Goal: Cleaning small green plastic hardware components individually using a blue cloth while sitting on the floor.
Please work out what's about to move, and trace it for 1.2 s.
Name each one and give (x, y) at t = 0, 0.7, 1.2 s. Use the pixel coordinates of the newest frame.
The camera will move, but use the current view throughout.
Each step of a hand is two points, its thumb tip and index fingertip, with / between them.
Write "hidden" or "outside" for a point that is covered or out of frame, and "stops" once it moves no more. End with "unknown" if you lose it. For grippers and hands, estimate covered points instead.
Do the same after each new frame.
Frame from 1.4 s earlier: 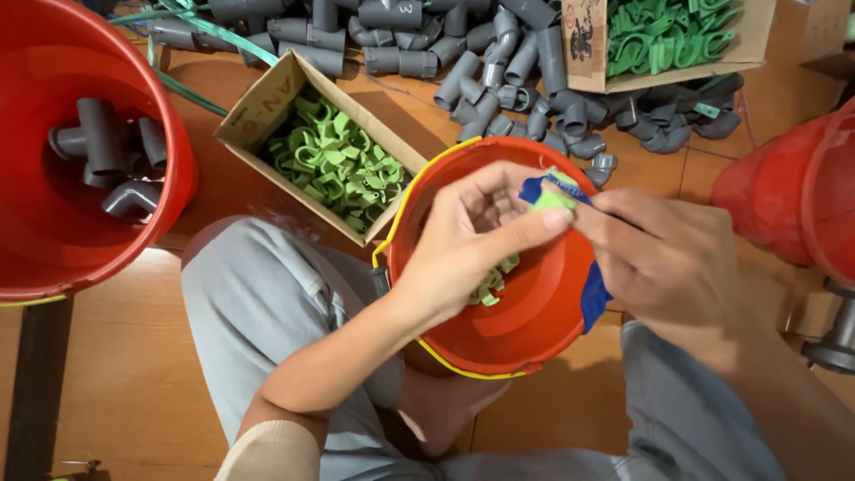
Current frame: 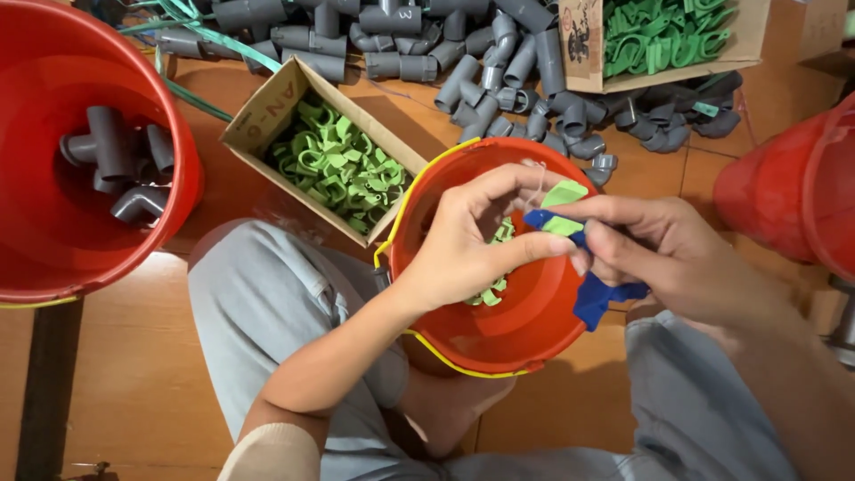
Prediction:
right hand: (595, 242)/(553, 215) (609, 231)/(569, 215) (594, 235)/(559, 218)

